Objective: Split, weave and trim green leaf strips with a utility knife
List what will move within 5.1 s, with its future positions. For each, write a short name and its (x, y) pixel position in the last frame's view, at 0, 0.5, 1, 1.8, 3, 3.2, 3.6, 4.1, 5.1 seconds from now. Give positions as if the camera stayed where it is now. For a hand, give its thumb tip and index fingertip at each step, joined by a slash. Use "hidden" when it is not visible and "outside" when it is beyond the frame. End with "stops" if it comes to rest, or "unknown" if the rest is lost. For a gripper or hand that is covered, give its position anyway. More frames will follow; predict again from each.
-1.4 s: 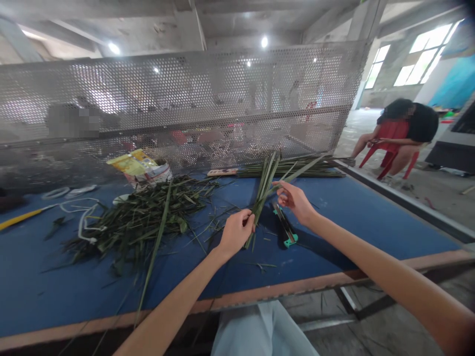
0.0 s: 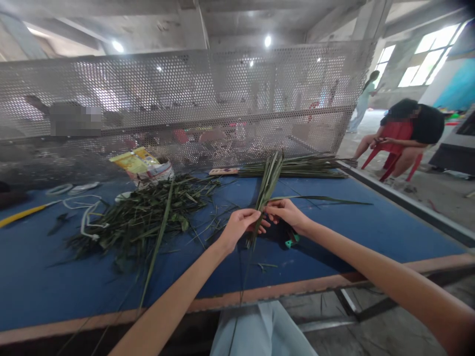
left hand: (262, 212)/(267, 219) (262, 215)/(263, 219) (255, 209)/(256, 212) (264, 213)/(263, 219) (264, 214)/(263, 221) (262, 212)/(262, 218) (253, 206)/(255, 212) (259, 210)/(259, 218) (255, 206)/(256, 211)
right hand: (263, 208)/(267, 216) (274, 199)/(278, 192) (289, 184)/(285, 179) (268, 199)/(267, 201) (269, 198)/(264, 188) (267, 202)/(261, 192) (266, 212)/(257, 191) (262, 215)/(253, 203) (261, 218)/(251, 205)

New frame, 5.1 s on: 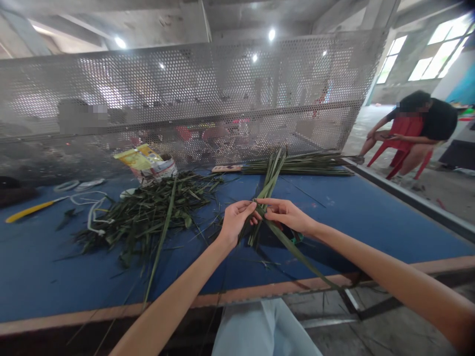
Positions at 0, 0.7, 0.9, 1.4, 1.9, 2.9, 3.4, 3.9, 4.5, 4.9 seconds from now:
left hand: (259, 203)/(259, 208) (260, 204)/(259, 207) (265, 208)/(264, 211) (266, 208)/(264, 214) (266, 208)/(260, 208) (266, 211)/(262, 218) (265, 212)/(262, 218) (263, 208)/(259, 214) (260, 206)/(260, 215) (268, 213)/(270, 219)
right hand: (265, 215)/(254, 202) (270, 197)/(267, 208) (272, 197)/(276, 207) (268, 203)/(270, 212) (266, 207)/(268, 212) (283, 185)/(282, 191) (298, 168)/(297, 166) (281, 186)/(276, 182) (277, 188)/(282, 198) (269, 203)/(266, 210)

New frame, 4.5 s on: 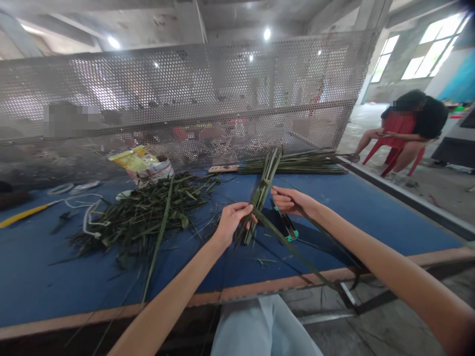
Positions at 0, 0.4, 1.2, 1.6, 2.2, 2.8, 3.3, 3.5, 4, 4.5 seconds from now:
green leaf strip weaving: (255, 206) (260, 207) (245, 202) (248, 203) (251, 205) (250, 205) (253, 210) (254, 211) (257, 213) (257, 215)
left hand: (255, 205)/(255, 214) (262, 212)/(264, 218) (246, 200)/(246, 210) (250, 201)/(249, 208) (252, 204)/(251, 210) (251, 204)/(250, 208) (253, 208)/(251, 212) (254, 208)/(251, 212) (258, 211)/(256, 214) (263, 220)/(262, 219)
right hand: (271, 188)/(277, 197) (263, 202)/(261, 209) (264, 220)/(252, 218) (263, 217)/(250, 202) (260, 214)/(249, 204) (262, 216)/(248, 202) (266, 215)/(256, 215) (271, 216)/(258, 215) (264, 211)/(258, 211) (260, 213)/(261, 213)

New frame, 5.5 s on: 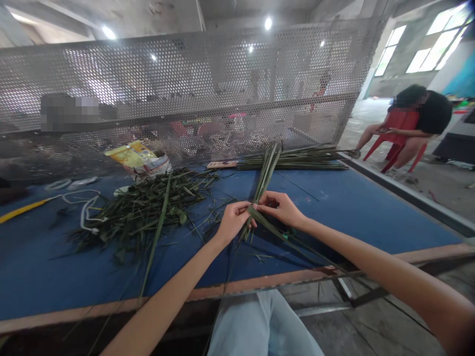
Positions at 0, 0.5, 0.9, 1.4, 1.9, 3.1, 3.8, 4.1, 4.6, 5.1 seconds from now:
green leaf strip weaving: (252, 209) (245, 205) (225, 199) (242, 204) (249, 206) (250, 211) (253, 206) stops
left hand: (259, 205)/(262, 213) (248, 198)/(249, 203) (230, 189)/(233, 197) (248, 201)/(249, 209) (248, 199)/(254, 212) (257, 219)/(262, 224) (253, 206)/(255, 215) (253, 201)/(255, 214) (253, 203)/(255, 210) (256, 206)/(260, 211)
right hand: (258, 207)/(261, 209) (258, 200)/(255, 201) (255, 232)/(257, 246) (251, 206)/(255, 211) (252, 205)/(263, 213) (247, 212)/(253, 216) (254, 202)/(252, 204) (255, 202)/(252, 203) (257, 197)/(261, 204) (255, 202)/(257, 210)

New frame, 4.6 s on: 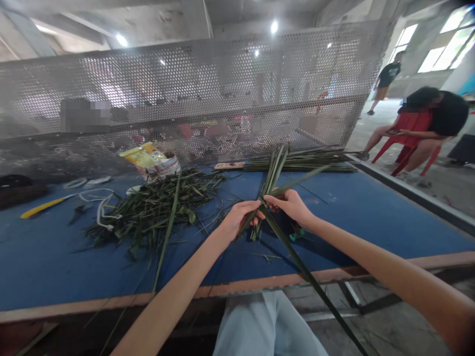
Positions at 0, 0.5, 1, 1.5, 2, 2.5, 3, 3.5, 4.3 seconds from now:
left hand: (262, 202)/(263, 210) (265, 206)/(268, 211) (268, 208)/(266, 215) (265, 206)/(265, 217) (267, 211)/(265, 217) (266, 206)/(264, 215) (265, 202)/(259, 214) (259, 198)/(255, 211) (266, 202)/(263, 212)
right hand: (265, 197)/(270, 204) (264, 201)/(265, 209) (263, 202)/(269, 211) (263, 201)/(269, 211) (263, 201)/(271, 211) (264, 202)/(273, 212) (274, 191)/(270, 191) (276, 185)/(273, 191) (265, 201)/(265, 201)

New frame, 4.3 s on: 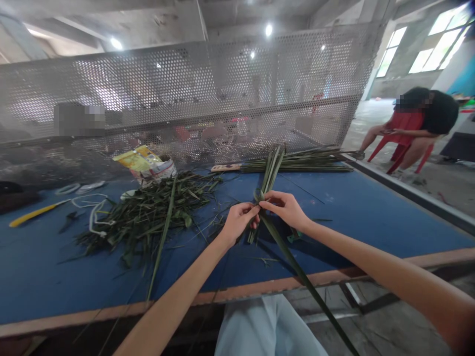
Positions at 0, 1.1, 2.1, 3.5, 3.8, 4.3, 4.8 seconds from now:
left hand: (262, 205)/(260, 215) (261, 205)/(258, 217) (250, 200)/(251, 210) (254, 202)/(253, 211) (254, 202)/(254, 211) (253, 202)/(253, 206) (251, 201)/(250, 205)
right hand: (262, 204)/(261, 204) (263, 203)/(255, 194) (259, 211)/(259, 202) (259, 213)/(252, 199) (258, 215)/(249, 202) (259, 216)/(250, 202) (257, 214)/(254, 216)

